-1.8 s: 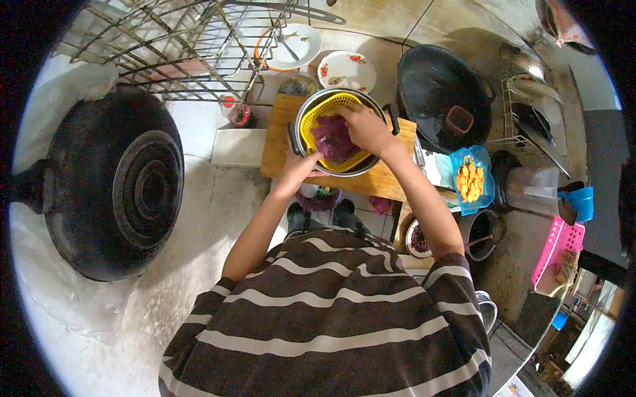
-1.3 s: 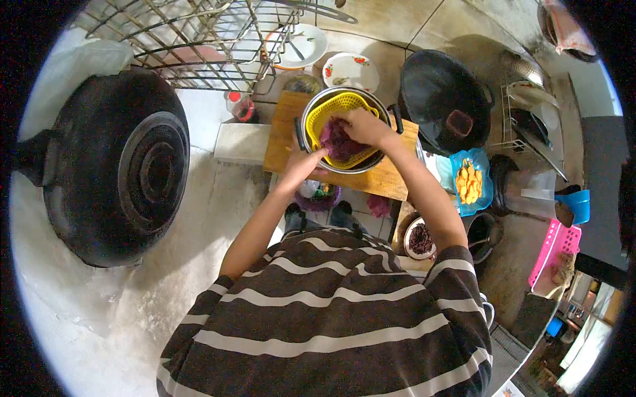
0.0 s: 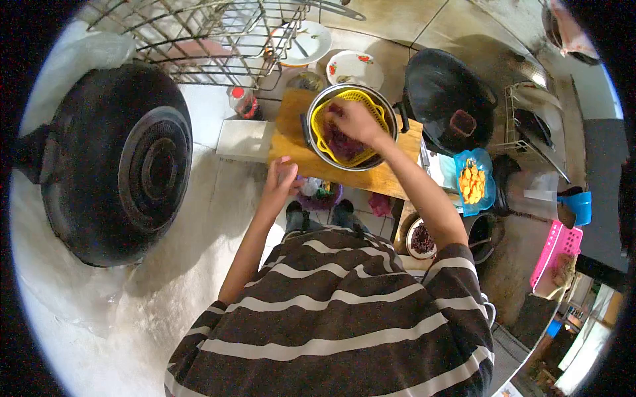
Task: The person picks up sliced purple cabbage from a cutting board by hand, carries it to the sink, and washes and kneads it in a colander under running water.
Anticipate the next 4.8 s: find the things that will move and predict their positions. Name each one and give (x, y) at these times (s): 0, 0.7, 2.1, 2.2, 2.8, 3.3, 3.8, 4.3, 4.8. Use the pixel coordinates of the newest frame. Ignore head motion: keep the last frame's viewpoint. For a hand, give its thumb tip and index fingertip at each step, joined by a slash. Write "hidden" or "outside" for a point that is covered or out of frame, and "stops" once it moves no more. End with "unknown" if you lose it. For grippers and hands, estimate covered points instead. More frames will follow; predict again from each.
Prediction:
left hand: (293, 167)/(287, 158) (292, 168)/(296, 165) (285, 164)/(291, 162) (286, 164)/(291, 163) (351, 211)/(347, 215) (363, 307)/(356, 310) (346, 330)/(340, 332) (289, 236)/(289, 241) (286, 202)/(289, 207)
right hand: (328, 115)/(330, 107) (352, 130)/(350, 117) (360, 126)/(364, 110) (353, 138)/(357, 120) (400, 245)/(407, 239) (353, 357)/(355, 352) (350, 374)/(352, 370) (385, 257)/(394, 243) (363, 111)/(364, 96)

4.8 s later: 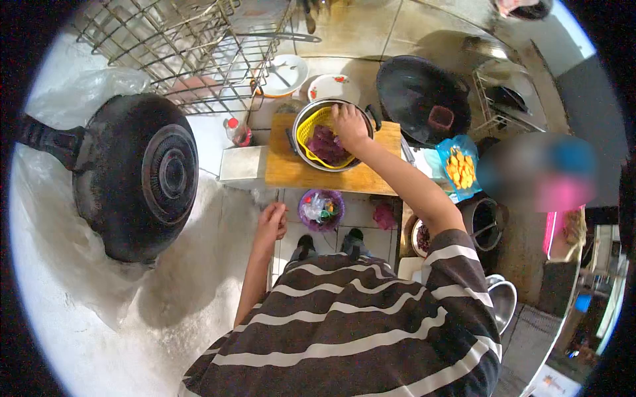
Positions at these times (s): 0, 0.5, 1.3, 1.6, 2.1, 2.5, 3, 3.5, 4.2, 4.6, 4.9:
left hand: (282, 205)/(286, 211) (304, 177)/(305, 186) (394, 270)/(382, 284) (395, 389)/(393, 387) outside outside outside outside outside outside outside
right hand: (340, 121)/(338, 107) (341, 114)/(342, 104) (399, 329)/(408, 324) outside outside outside outside outside outside outside outside

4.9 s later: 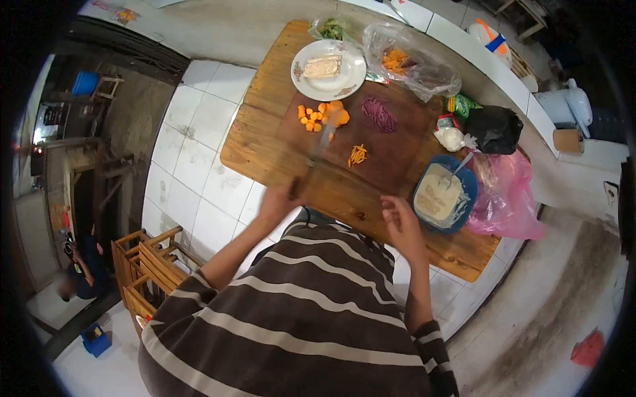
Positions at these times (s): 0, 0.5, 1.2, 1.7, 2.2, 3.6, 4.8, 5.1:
shredded purple cabbage strips: (379, 113) (369, 110) (374, 119) (376, 126) (378, 125) (347, 128) (314, 135) (314, 135)
wooden-handled kitchen knife: (312, 159) (267, 112) stops
left hand: (307, 197)/(299, 179) (265, 138)/(255, 135) (288, 170)/(284, 157) (287, 149)/(285, 142) (303, 116)/(324, 124) (345, 106)/(359, 106) (310, 115)/(322, 114) (310, 116)/(323, 114)
right hand: (387, 213)/(384, 200) (366, 112)/(365, 97) (355, 119)/(353, 103) (365, 133)/(372, 112) (380, 133)/(376, 122) (396, 113)/(394, 106) (379, 151)/(384, 134) (379, 147)/(401, 139)

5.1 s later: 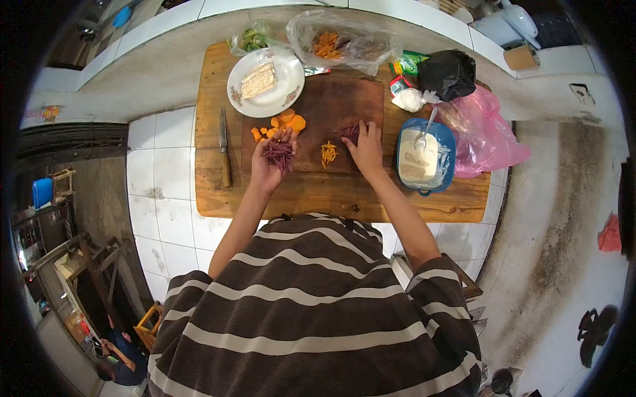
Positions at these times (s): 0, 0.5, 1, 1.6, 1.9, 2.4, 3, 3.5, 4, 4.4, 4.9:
shredded purple cabbage strips: (278, 154) (279, 156) (278, 159) (280, 159) (286, 157) (314, 158) (294, 153) (281, 156) (307, 155) (293, 156) (286, 156)
left hand: (267, 138)/(279, 130) (269, 139)/(282, 131) (266, 143)/(279, 135) (270, 144)/(281, 136) (277, 141)/(290, 134) (312, 139)/(321, 138) (286, 137)/(300, 133) (272, 143)/(286, 137) (299, 139)/(313, 139) (286, 140)/(298, 138) (276, 142)/(288, 138)
right hand: (345, 138)/(364, 121) (340, 131)/(352, 124) (353, 143)/(357, 132) (353, 143)/(351, 134) (355, 138)/(358, 131) (322, 150)/(326, 142) (350, 143)/(343, 130) (354, 145)/(351, 136) (327, 148)/(329, 143) (346, 139)/(340, 131) (336, 142)/(327, 131)

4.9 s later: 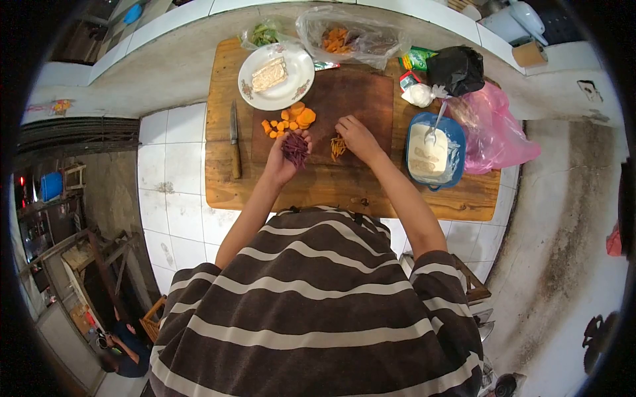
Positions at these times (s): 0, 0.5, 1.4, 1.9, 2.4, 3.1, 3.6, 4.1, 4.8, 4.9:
shredded purple cabbage strips: (295, 148) (308, 146) (348, 164) (460, 254) (500, 303) (550, 285) (547, 312) (531, 333) (495, 378) (490, 383)
left hand: (286, 133)/(298, 130) (301, 130)/(312, 129) (347, 145)/(359, 148) (469, 240)/(473, 248) (506, 296)/(506, 301) (550, 282)/(549, 287) (546, 309)/(543, 313) (532, 334)/(530, 337) (495, 379)/(494, 381) (491, 385)/(489, 386)
right hand: (346, 135)/(337, 125) (322, 131)/(321, 127) (385, 181)/(382, 177) (474, 286)/(471, 281) (507, 316)/(509, 309) (551, 293)/(551, 289) (547, 320)/(547, 318) (532, 346)/(531, 343) (487, 384)/(488, 381) (484, 386)/(485, 384)

